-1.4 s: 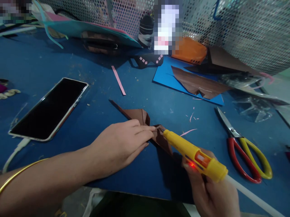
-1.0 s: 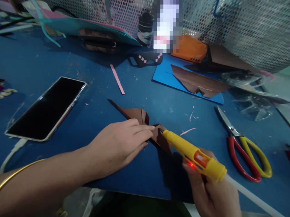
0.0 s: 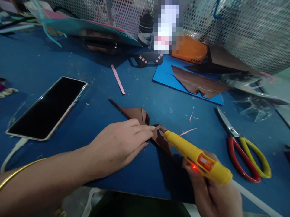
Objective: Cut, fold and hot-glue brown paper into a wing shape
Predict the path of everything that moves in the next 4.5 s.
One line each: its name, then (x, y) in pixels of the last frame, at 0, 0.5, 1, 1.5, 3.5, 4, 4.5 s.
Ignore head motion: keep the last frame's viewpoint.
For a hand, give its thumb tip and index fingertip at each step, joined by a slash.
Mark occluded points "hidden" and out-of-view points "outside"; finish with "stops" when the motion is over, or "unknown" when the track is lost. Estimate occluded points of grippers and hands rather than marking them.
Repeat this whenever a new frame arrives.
yellow hot glue gun: (200, 159) (213, 163) (275, 177) (281, 116) (269, 106) stops
clear plastic bag: (254, 87) (254, 87) (254, 87) (254, 87) outside outside (251, 58)
left hand: (148, 142)/(155, 136) (147, 142)/(155, 136) (145, 146)/(153, 139) (141, 138)/(148, 132) unknown
right hand: (189, 164)/(185, 155) (199, 169)/(190, 159) (279, 196)/(241, 176) (275, 124)/(276, 123) outside unknown

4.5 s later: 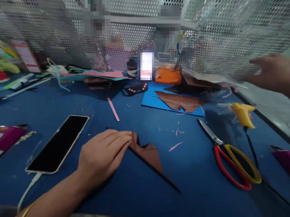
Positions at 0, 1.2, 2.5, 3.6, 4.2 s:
left hand: (126, 143)/(132, 139) (132, 150)/(135, 150) (135, 152)/(137, 151) (134, 158)/(138, 146) (135, 160)/(142, 149)

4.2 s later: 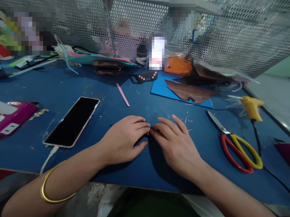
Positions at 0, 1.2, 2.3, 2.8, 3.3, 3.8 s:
folded brown paper wing: (150, 131) (160, 131) stops
left hand: (146, 140)/(153, 131) (153, 146)/(159, 130) (163, 152)/(159, 129) (171, 155)/(161, 129) (177, 155)/(160, 129) (178, 156)/(161, 129)
right hand: (163, 137)/(152, 130) (167, 141)/(159, 129) (194, 158)/(183, 143) (196, 160)/(184, 144) (194, 160)/(183, 145) (193, 159)/(182, 146)

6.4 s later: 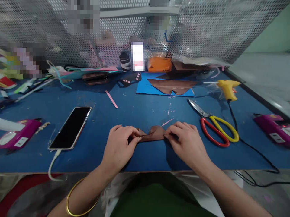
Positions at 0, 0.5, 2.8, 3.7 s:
yellow hot glue gun: (228, 88) (228, 88) (235, 137) (204, 139)
left hand: (139, 135)/(139, 138) (159, 149)/(159, 138) (155, 142)/(161, 138) (154, 145)/(162, 139)
right hand: (171, 134)/(168, 138) (172, 132)/(169, 135) (223, 144)/(219, 141) (200, 143)/(201, 142)

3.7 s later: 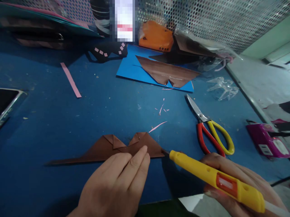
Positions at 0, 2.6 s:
right hand: (210, 184)/(205, 171) (208, 184)/(211, 178)

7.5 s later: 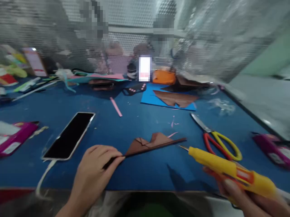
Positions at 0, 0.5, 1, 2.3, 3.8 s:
yellow hot glue gun: (233, 172) (251, 103) (228, 104) (234, 107) (234, 107)
right hand: (223, 178)/(216, 171) (240, 109)/(243, 105) (229, 108)/(236, 103) (173, 138)/(175, 143) (171, 157)/(163, 144)

